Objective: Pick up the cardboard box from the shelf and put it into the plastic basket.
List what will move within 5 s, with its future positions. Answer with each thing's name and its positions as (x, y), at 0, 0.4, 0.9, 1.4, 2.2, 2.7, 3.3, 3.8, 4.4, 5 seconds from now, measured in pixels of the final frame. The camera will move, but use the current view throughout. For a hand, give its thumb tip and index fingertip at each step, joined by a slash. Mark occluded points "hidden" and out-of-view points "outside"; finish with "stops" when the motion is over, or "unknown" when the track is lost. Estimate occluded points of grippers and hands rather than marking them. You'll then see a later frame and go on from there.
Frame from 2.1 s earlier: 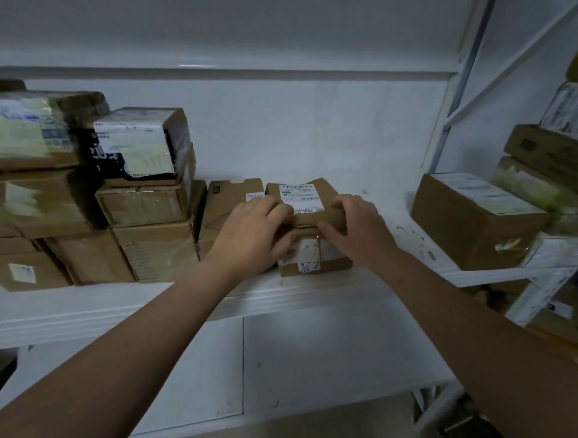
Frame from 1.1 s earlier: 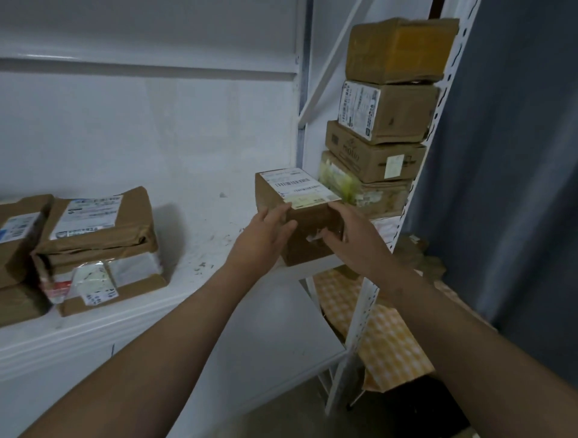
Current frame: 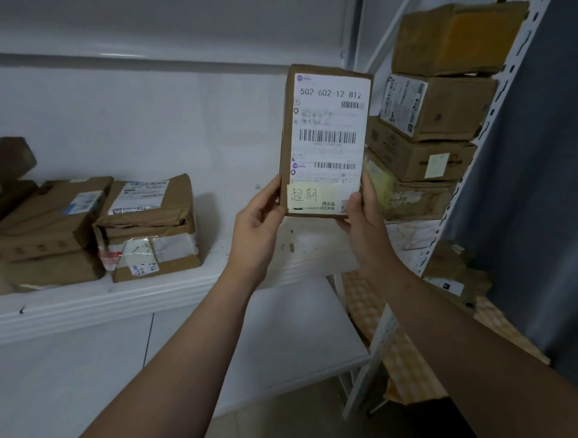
brown cardboard box with yellow sticky note: (326, 142) (321, 154) (313, 181) (302, 331) hidden hidden hidden outside outside hidden
left hand: (284, 205)/(281, 176) (289, 218)/(282, 184) (285, 257)/(265, 214) (251, 406)/(247, 333) unknown
right hand: (351, 194)/(356, 167) (347, 204)/(354, 174) (336, 236)/(349, 203) (313, 406)/(355, 352) unknown

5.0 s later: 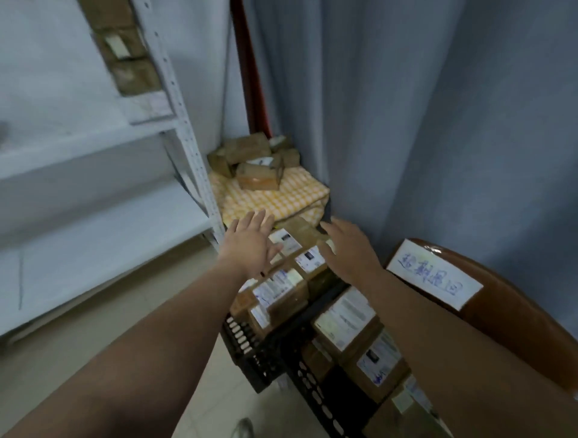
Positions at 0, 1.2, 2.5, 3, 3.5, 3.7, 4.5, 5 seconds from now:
left hand: (281, 239)/(271, 209) (15, 31)/outside outside outside outside outside outside outside
right hand: (321, 239)/(323, 221) (73, 17)/outside outside outside outside outside outside outside

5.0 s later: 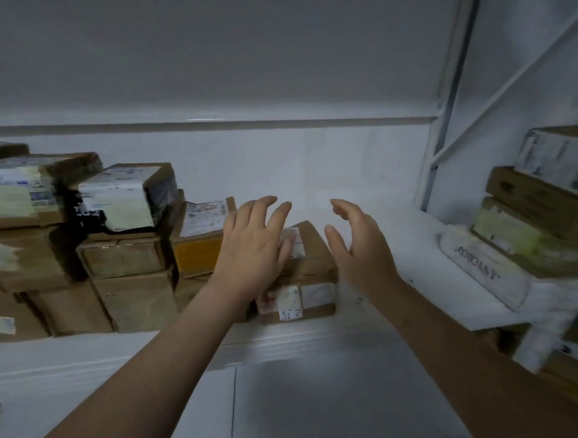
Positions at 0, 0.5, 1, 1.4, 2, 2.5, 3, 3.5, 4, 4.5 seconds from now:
narrow brown cardboard box with printed label: (551, 158) (551, 158) outside outside (564, 103) (537, 126) (480, 157) (356, 198) (264, 220) (266, 219)
left hand: (290, 231)/(282, 207) (533, 213)/(511, 178) (558, 190)/(556, 168) (555, 169)/(539, 161) (554, 115)/(564, 89) (534, 134)/(544, 108) (502, 210)/(496, 150) (368, 230)/(369, 198) (258, 248)/(246, 204) (271, 226)/(261, 194)
right hand: (329, 225)/(332, 200) outside outside outside outside outside (551, 165)/(574, 133) (380, 232)/(391, 189) (269, 233)/(274, 200) (294, 231)/(302, 200)

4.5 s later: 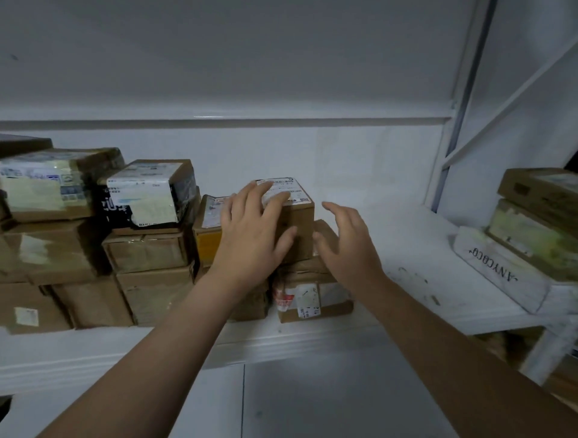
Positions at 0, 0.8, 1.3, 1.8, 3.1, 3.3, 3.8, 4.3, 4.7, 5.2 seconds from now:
narrow brown cardboard box with printed label: (285, 217) (266, 217) stops
flat cardboard box marked 4-1-6: (542, 194) (542, 194) (551, 195) (558, 172) (398, 241) (394, 250) (374, 268) (403, 289) stops
yellow-taped cardboard box marked 2-1-8: (535, 237) (535, 237) (535, 237) (535, 237) (535, 237) (535, 237) (535, 237) (535, 237) (562, 236) (571, 201)
left hand: (294, 224)/(284, 191) (565, 266)/(551, 233) outside outside (415, 284)/(411, 258) (398, 286)/(397, 267) (387, 300)/(379, 295) (505, 286)/(498, 265) outside/(569, 229) outside/(569, 227)
right hand: (316, 229)/(324, 199) outside outside outside (430, 280)/(431, 253) (417, 290)/(416, 258) (394, 298)/(392, 275) outside/(574, 252) outside outside

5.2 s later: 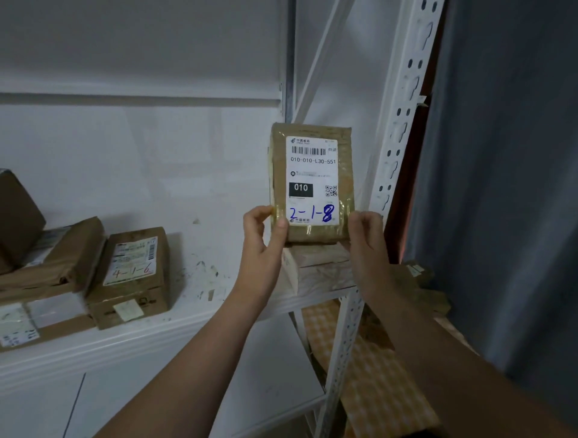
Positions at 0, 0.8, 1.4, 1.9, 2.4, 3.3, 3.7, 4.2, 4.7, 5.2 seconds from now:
yellow-taped cardboard box marked 2-1-8: (312, 183) (145, 218) (119, 217) (114, 223) (122, 235) stops
white patterned cardboard box labelled 032: (318, 268) (318, 268) (318, 268) (318, 268) (318, 268) (314, 250) (272, 268) (252, 237) (224, 255) (187, 316)
left hand: (285, 216)/(277, 211) (123, 286)/(86, 236) (92, 271)/(65, 233) (74, 249)/(72, 219) (90, 269)/(88, 248) (309, 270)/(300, 255) (247, 272)/(232, 274) (216, 294)/(204, 272) (182, 319)/(170, 285) (135, 401)/(99, 329)
right hand: (350, 211)/(346, 220) (195, 246)/(184, 227) (124, 260)/(139, 215) (115, 243)/(126, 208) (146, 266)/(146, 220) (335, 264)/(345, 249) (302, 265)/(298, 270) (288, 270)/(296, 253) (259, 290)/(267, 259) (185, 386)/(238, 337)

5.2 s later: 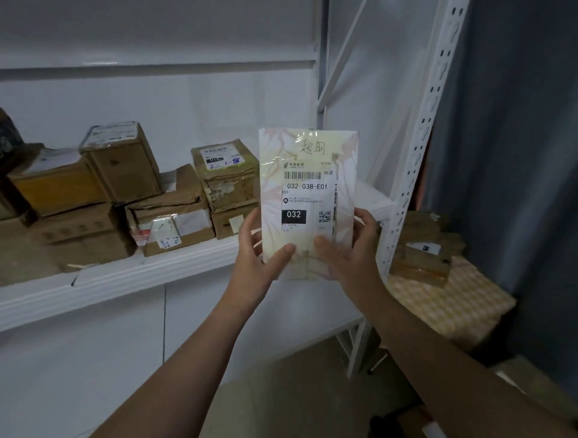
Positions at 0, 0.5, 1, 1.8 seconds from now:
white patterned cardboard box labelled 032: (307, 203) (413, 344) hidden outside
left hand: (292, 246)/(260, 207) (378, 389)/(364, 326) unknown
right hand: (317, 240)/(347, 210) (421, 396)/(466, 363) unknown

